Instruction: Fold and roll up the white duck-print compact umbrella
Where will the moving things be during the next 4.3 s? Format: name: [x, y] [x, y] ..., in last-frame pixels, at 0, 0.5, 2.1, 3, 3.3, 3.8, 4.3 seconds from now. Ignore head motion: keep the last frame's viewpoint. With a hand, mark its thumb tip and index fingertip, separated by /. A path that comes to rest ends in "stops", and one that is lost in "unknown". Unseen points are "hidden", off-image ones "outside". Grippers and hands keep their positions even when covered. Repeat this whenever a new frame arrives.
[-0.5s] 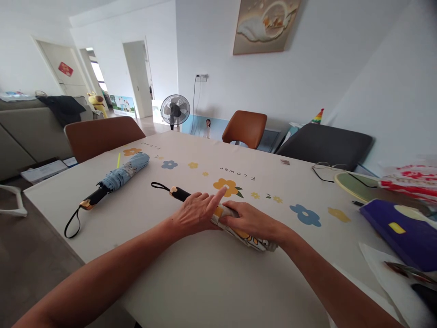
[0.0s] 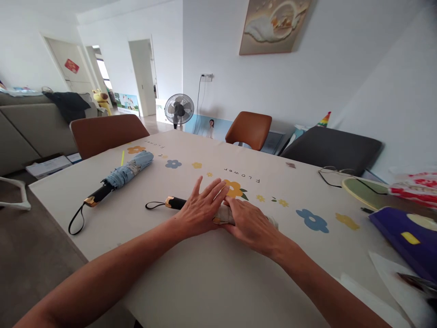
white duck-print compact umbrella: [223, 213] [218, 202] [238, 219] [242, 252] [242, 255] [242, 249] [233, 201]
left hand: [227, 221]/[229, 190] [210, 209]/[206, 202] [217, 204]/[224, 199] [224, 222]/[233, 222] [226, 225]/[235, 226] [228, 224]/[244, 219] [216, 211]/[214, 200]
right hand: [223, 222]/[223, 206] [230, 210]/[232, 183] [267, 243]/[255, 223] [252, 282]/[240, 262] [253, 292]/[252, 278] [258, 282]/[258, 276] [264, 222]/[257, 222]

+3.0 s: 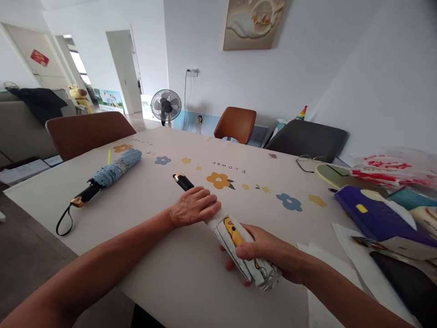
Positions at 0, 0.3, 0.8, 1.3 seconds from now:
white duck-print compact umbrella: [227, 231] [227, 234] [227, 229] [219, 189]
left hand: [212, 208]/[220, 207] [214, 211]/[222, 211] [215, 210]/[229, 204] [205, 200]/[203, 190]
right hand: [234, 252]/[226, 240] [236, 261]/[236, 252] [240, 252]/[241, 249] [247, 205]/[241, 206]

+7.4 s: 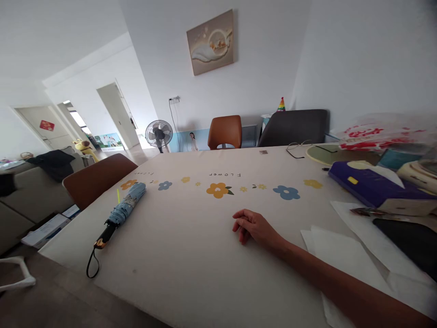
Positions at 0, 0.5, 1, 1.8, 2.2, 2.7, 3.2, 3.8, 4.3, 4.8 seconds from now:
white duck-print compact umbrella: hidden hidden [167, 127] [217, 175] [217, 176] [244, 189] [244, 188] [242, 189] [240, 189] [240, 193]
right hand: [237, 220]/[234, 219] [237, 221]/[236, 219] [235, 222]/[237, 226] [235, 234]/[230, 237] [235, 232]/[230, 236] [243, 216]/[251, 232] [236, 221]/[233, 216] [234, 229]/[231, 214] [241, 239]/[231, 221] [258, 237]/[246, 223]

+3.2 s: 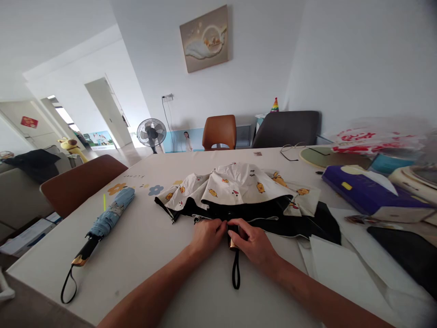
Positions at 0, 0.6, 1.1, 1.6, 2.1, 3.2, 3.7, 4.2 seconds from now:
white duck-print compact umbrella: [238, 195] [236, 195] [234, 197] [233, 201] [236, 200] [231, 200] [230, 202] [234, 202]
left hand: [223, 222]/[220, 234] [222, 222]/[226, 217] [213, 214]/[213, 199] [201, 200]/[204, 200] [210, 176]/[210, 176] [192, 176]/[193, 173] [184, 178]/[184, 179] [204, 181]/[201, 182]
right hand: [230, 231]/[227, 226] [228, 241]/[224, 225] [234, 251]/[225, 232] [253, 249]/[240, 234] stops

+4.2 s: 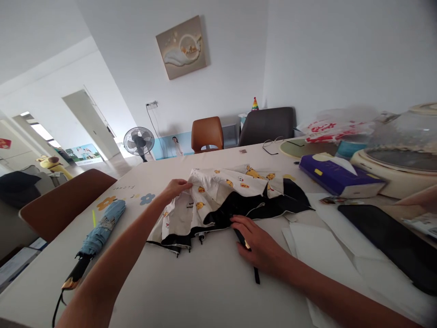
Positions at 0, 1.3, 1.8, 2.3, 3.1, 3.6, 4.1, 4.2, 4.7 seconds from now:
left hand: [192, 184]/[190, 186] [158, 204]/[156, 200] [181, 209]/[180, 197] [212, 195]/[230, 187] [215, 225]/[225, 202] [213, 217]/[223, 200] [225, 223]/[227, 202] [225, 224]/[227, 202] [192, 185]/[192, 181]
right hand: [242, 242]/[229, 229] [239, 244]/[229, 229] [238, 245]/[234, 225] [241, 246]/[235, 226] [237, 257]/[225, 221] [239, 239]/[233, 217] [234, 243]/[225, 222] stops

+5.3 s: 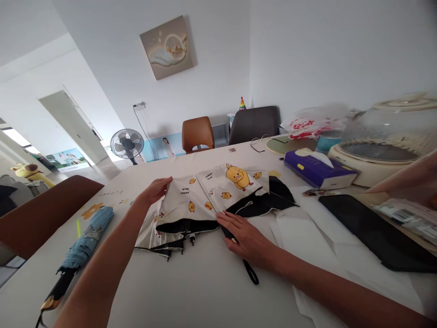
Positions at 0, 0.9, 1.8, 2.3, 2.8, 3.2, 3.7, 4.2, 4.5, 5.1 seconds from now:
white duck-print compact umbrella: [213, 198] [213, 198] [220, 198] [217, 198] [218, 197] [215, 192] [223, 196] [220, 199] [215, 198] [216, 198]
left hand: [174, 177]/[173, 184] [168, 188]/[167, 192] [232, 172]/[227, 166] [220, 167]/[217, 168] [221, 157]/[217, 161] [256, 193]/[260, 188] [257, 171]/[259, 172] [243, 163]/[250, 162] [237, 193]/[243, 173] [206, 184]/[210, 171]

